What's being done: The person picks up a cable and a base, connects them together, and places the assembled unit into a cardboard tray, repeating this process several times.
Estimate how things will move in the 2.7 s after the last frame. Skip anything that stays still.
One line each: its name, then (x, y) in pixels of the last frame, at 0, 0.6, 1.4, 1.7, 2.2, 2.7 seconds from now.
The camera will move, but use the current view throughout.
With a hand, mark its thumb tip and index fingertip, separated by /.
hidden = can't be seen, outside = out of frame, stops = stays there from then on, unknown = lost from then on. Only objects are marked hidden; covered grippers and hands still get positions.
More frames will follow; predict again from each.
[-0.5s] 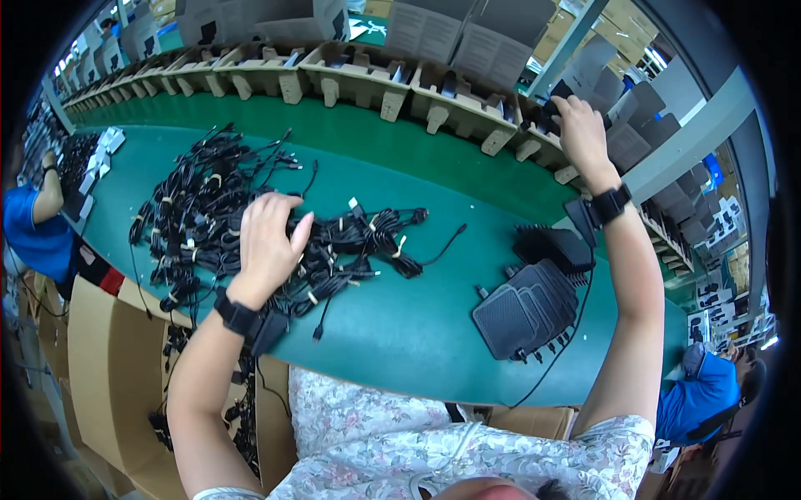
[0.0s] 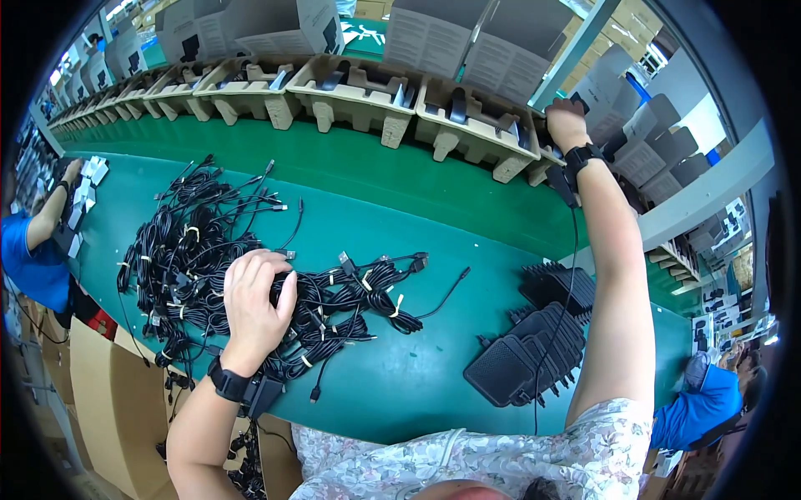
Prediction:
black square base: (497, 371) (497, 371) (497, 371) (497, 371) (476, 321) (535, 121)
left hand: (291, 277)/(285, 270) (281, 279)/(276, 275) (281, 252)/(276, 253) (283, 246)/(276, 247) (280, 250)/(273, 249) (281, 258)/(277, 258)
right hand: (553, 116)/(553, 113) (529, 122)/(529, 125) (519, 237)/(524, 215) (473, 419)/(483, 357) (487, 309)/(493, 294) (548, 109)/(557, 108)

